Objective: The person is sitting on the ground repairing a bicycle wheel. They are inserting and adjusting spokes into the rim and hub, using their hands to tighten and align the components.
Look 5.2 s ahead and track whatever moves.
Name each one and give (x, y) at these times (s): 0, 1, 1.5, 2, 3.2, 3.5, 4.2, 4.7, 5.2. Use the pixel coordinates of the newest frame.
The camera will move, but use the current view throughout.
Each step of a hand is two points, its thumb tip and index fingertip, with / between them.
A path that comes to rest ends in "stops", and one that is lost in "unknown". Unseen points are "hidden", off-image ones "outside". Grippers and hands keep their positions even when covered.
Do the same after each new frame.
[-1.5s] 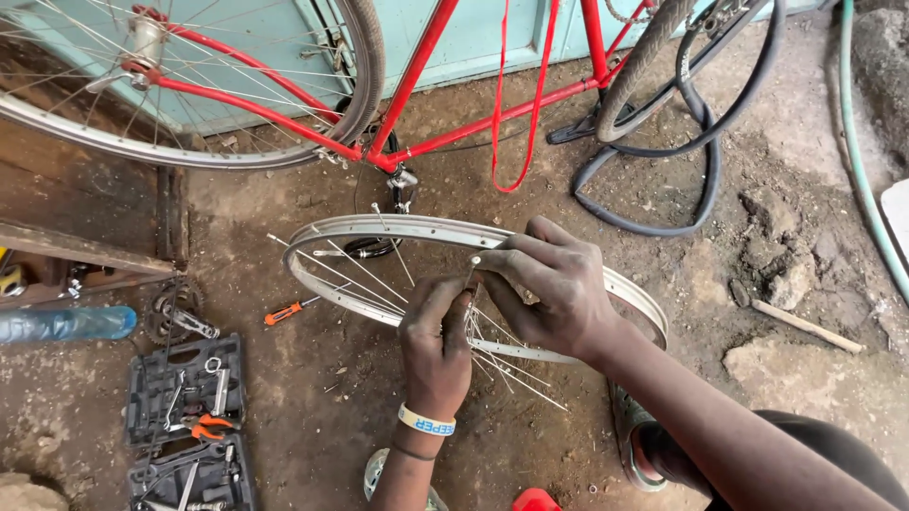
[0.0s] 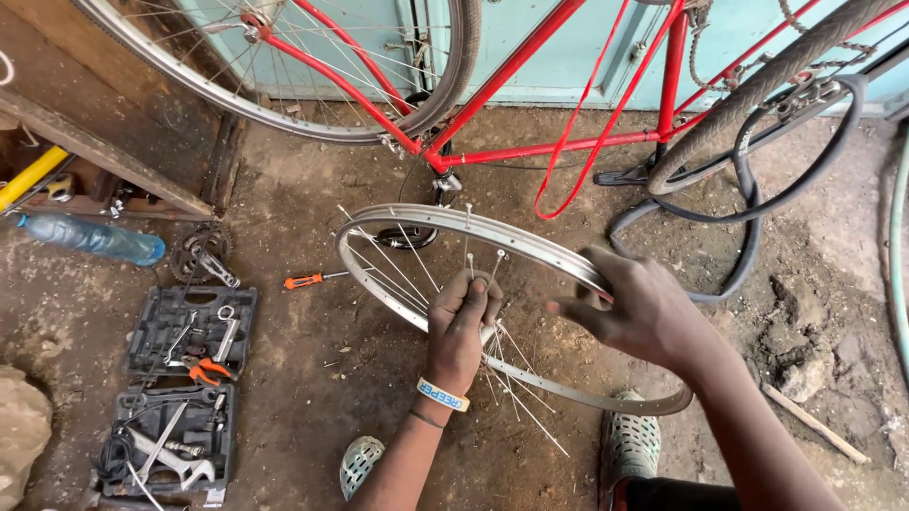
silver bicycle wheel with loose spokes: (511, 309) (516, 343) (528, 351) (523, 353) (530, 352) stops
left hand: (480, 279)/(500, 300) (515, 298)/(530, 284) (548, 310)/(562, 315) (550, 311)/(567, 304) (552, 314)/(572, 305) (552, 317)/(570, 318) (553, 315)/(573, 306) (555, 316)/(574, 307) (551, 317)/(566, 289)
right hand: (562, 304)/(564, 269) (525, 302)/(533, 270) (540, 296)/(559, 303) (543, 299)/(551, 296) (545, 301)/(571, 307) (539, 305)/(564, 302) (548, 301)/(560, 308) (554, 299)/(553, 305) (575, 252)/(585, 270)

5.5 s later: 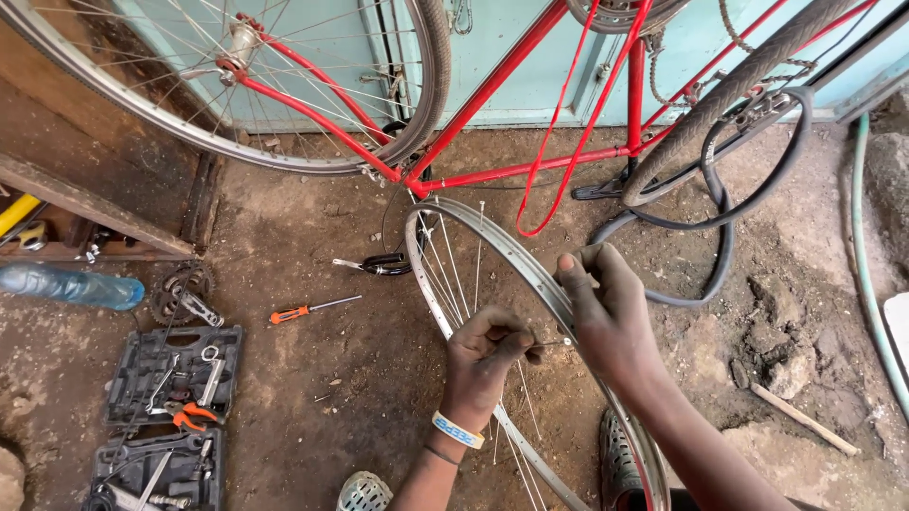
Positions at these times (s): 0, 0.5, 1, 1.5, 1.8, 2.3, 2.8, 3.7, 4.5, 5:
silver bicycle wheel with loose spokes: (533, 369) (533, 366) (522, 367) (523, 367) (524, 368) (518, 364) (512, 369) (514, 370) stops
left hand: (530, 339)/(526, 334) (524, 323)/(515, 339) (516, 321)/(505, 337) (516, 319)/(507, 335) (514, 319)/(507, 334) (514, 320)/(514, 326) (523, 319)/(522, 328) (527, 323)/(523, 334) (541, 333)/(535, 344) (536, 332)/(536, 337)
right hand: (561, 262)/(564, 280) (555, 266)/(561, 285) (538, 268)/(548, 288) (545, 267)/(554, 287) (540, 270)/(552, 291) (524, 299)/(526, 299) (529, 304)/(521, 307) (537, 309)/(519, 313) (523, 325)/(561, 324) (525, 324)/(572, 326)

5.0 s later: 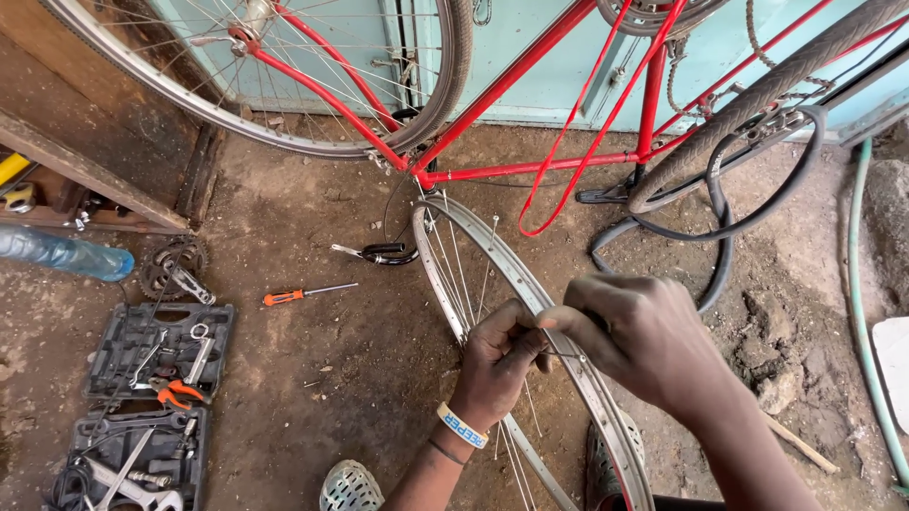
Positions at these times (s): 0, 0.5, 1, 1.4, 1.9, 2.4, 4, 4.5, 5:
right hand: (540, 322)/(587, 328) (546, 314)/(571, 324) (535, 326)/(565, 318) (539, 316)/(575, 327) (537, 322)/(572, 322) (538, 315)/(579, 326) (587, 300)/(595, 302) unknown

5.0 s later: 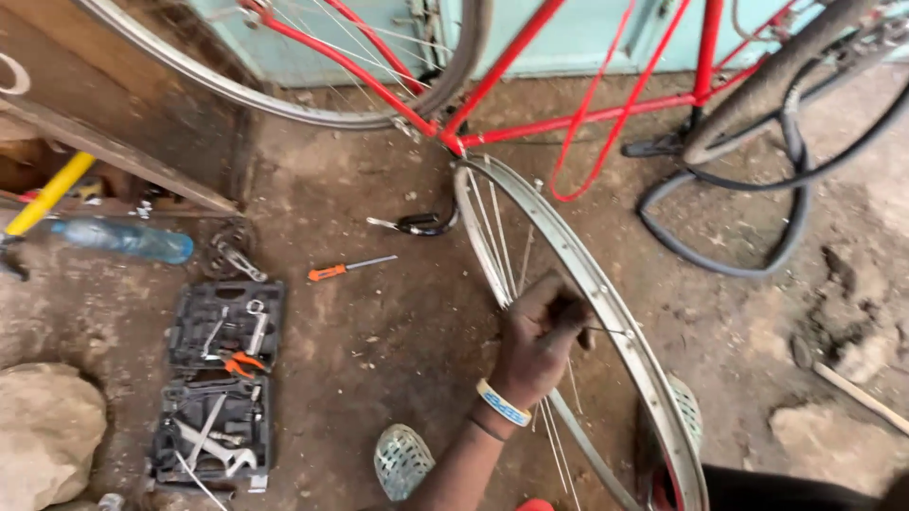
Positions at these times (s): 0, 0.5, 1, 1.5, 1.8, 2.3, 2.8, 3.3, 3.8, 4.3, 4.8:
silver bicycle wheel with loose spokes: (575, 348) (555, 341) (558, 337) (558, 330) (559, 332) (560, 329) (551, 323) (552, 311) (524, 292) stops
left hand: (589, 303)/(586, 310) (555, 287)/(553, 296) (551, 286)/(547, 278) (546, 285)/(543, 275) (547, 282)/(545, 269) (537, 279)/(530, 262) (515, 266)/(520, 274) (551, 289)/(556, 304) (551, 292)/(552, 313) (549, 293)/(552, 310) (556, 291)/(568, 301)
right hand: (762, 416)/(732, 437) (566, 316)/(598, 321) (583, 294)/(561, 288) (559, 292)/(584, 281) (582, 287)/(560, 274) (586, 258)/(614, 279) (574, 243)/(576, 273) (593, 226)/(605, 260) (609, 221)/(612, 254) (616, 218)/(609, 253) (594, 229)/(595, 263)

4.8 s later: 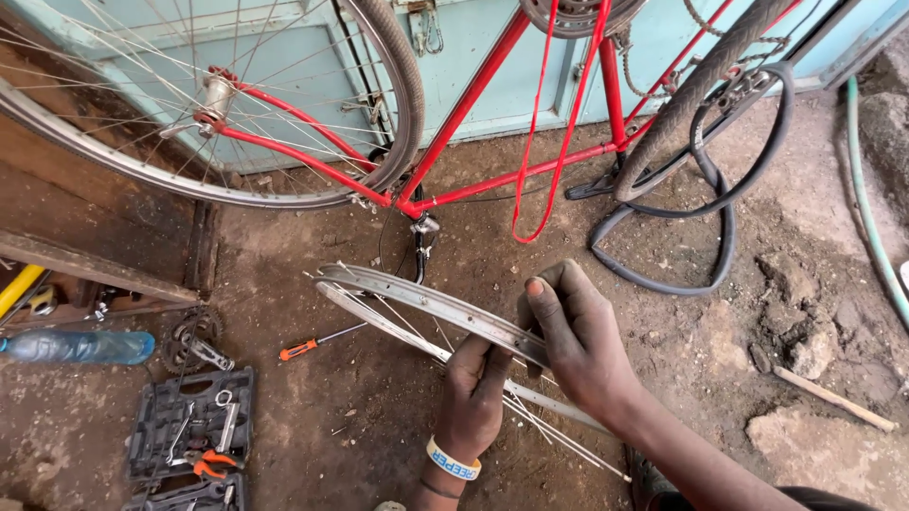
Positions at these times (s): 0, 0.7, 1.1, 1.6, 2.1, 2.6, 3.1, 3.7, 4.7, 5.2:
silver bicycle wheel with loose spokes: (476, 352) (455, 374) (453, 368) (466, 370) (466, 369) (464, 365) (463, 367) (462, 367) (462, 361) (468, 356)
left hand: (509, 346)/(523, 352) (487, 342)/(505, 335) (493, 338)/(508, 344) (505, 346)/(524, 334) (499, 347)/(519, 341) (499, 343)/(518, 330) (500, 343)/(514, 342) (498, 342)/(513, 339) (477, 340)/(480, 333) (426, 324)/(442, 329)
right hand: (527, 287)/(535, 317) (503, 342)/(493, 345) (500, 341)/(491, 342) (503, 332)/(556, 356) (500, 341)/(533, 346) (502, 333)/(544, 351) (513, 332)/(554, 351) (502, 341)/(539, 351) (490, 370)/(509, 334) (482, 364)/(507, 352)

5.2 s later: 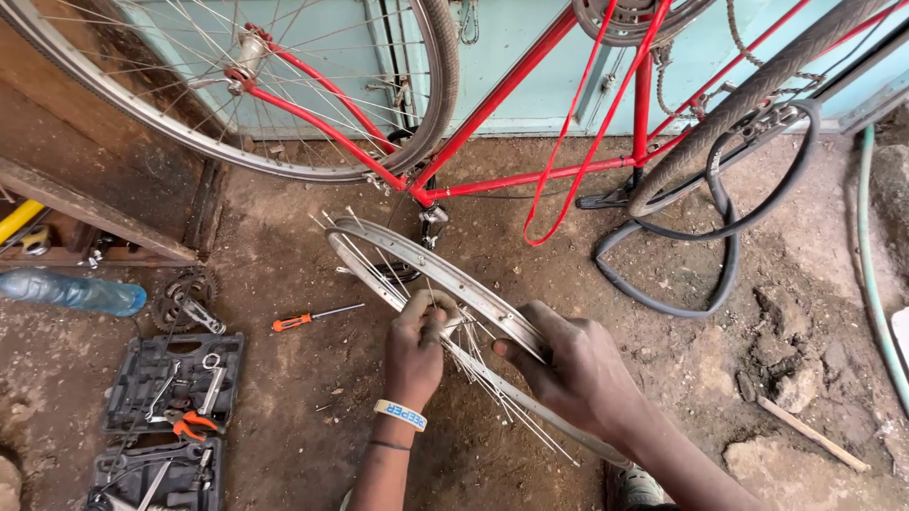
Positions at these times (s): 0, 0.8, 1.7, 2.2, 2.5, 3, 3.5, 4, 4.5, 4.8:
silver bicycle wheel with loose spokes: (480, 341) (483, 340) (484, 342) (482, 342) (490, 336) (505, 320) (521, 314) (474, 321) stops
left hand: (439, 305)/(454, 312) (434, 309)/(454, 320) (432, 309)/(436, 330) (437, 320)/(431, 333) (463, 325)/(434, 320) (472, 324)/(451, 334) (488, 340)/(493, 337) (458, 315)/(452, 319) (455, 309)/(456, 320) (464, 310)/(465, 318)
right hand: (497, 349)/(523, 341) (483, 428)/(503, 376) (502, 398)/(491, 369) (519, 417)/(510, 359) (544, 426)/(509, 386) (541, 388)/(525, 364) (546, 372)/(522, 357) (554, 348)/(556, 329) (563, 317)/(567, 345) (583, 310)/(586, 337)

